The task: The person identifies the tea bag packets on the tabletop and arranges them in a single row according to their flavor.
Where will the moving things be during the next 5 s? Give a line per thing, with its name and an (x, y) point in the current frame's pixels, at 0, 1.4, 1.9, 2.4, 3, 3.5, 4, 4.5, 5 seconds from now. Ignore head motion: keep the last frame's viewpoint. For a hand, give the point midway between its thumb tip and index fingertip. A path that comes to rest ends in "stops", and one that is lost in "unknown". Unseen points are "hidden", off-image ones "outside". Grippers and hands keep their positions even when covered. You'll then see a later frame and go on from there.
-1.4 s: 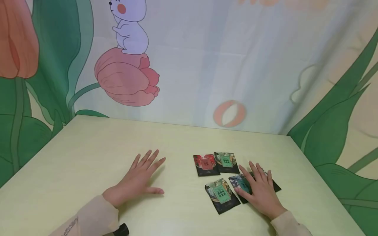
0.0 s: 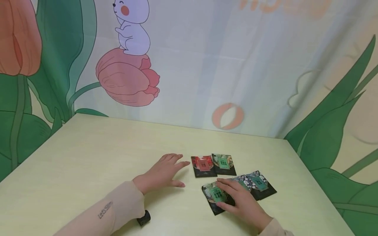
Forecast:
red tea bag packet: (204, 166) (203, 166) (198, 167) (193, 169) (187, 173) (180, 176) (172, 181) (163, 185) (159, 187)
left hand: (188, 169) (202, 167) (196, 167) (192, 169) (185, 172) (179, 176) (171, 181) (163, 185) (158, 188)
right hand: (213, 186) (213, 196) stops

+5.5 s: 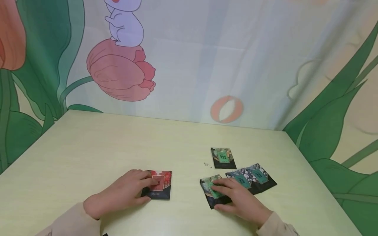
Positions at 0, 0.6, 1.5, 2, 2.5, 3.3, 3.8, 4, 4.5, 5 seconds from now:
green tea bag packet: (216, 191) (210, 189) (198, 186) (191, 186) (186, 185) stops
right hand: (210, 190) (205, 188) (193, 184) (186, 184) (182, 184) (180, 183) (190, 173) (196, 168) (208, 159) (218, 157)

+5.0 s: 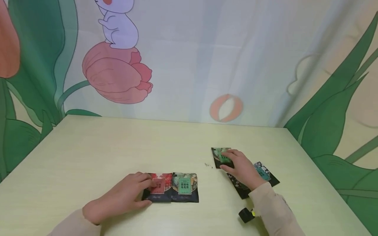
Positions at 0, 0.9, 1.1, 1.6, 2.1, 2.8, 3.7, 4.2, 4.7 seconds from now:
green tea bag packet: (224, 158) (223, 158) (222, 158) (219, 160) (216, 162) (214, 165) (211, 171) (211, 176) (211, 181)
right hand: (219, 157) (218, 159) (217, 160) (216, 161) (213, 163) (210, 166) (207, 173) (206, 178) (206, 182)

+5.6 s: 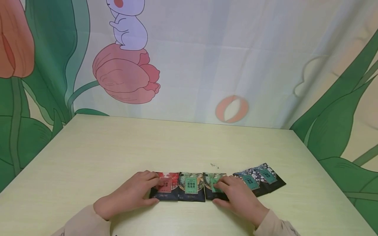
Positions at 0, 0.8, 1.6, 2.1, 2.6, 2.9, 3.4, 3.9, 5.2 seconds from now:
blue floral tea bag packet: (250, 182) (250, 182) (250, 182) (251, 183) (251, 184) (249, 184) (247, 183) (244, 185) (242, 188)
right hand: (211, 187) (219, 180) (240, 180) (245, 180) (244, 182) (242, 182) (239, 182) (235, 183) (232, 185)

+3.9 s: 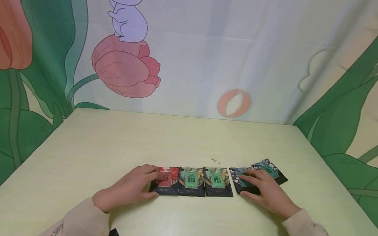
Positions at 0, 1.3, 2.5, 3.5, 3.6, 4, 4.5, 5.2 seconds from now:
blue floral tea bag packet: (270, 172) (270, 172) (269, 172) (269, 173) (269, 173) (269, 174) (268, 176) (266, 180)
right hand: (235, 179) (232, 181) (252, 170) (259, 168) (259, 168) (259, 170) (258, 172) (255, 175)

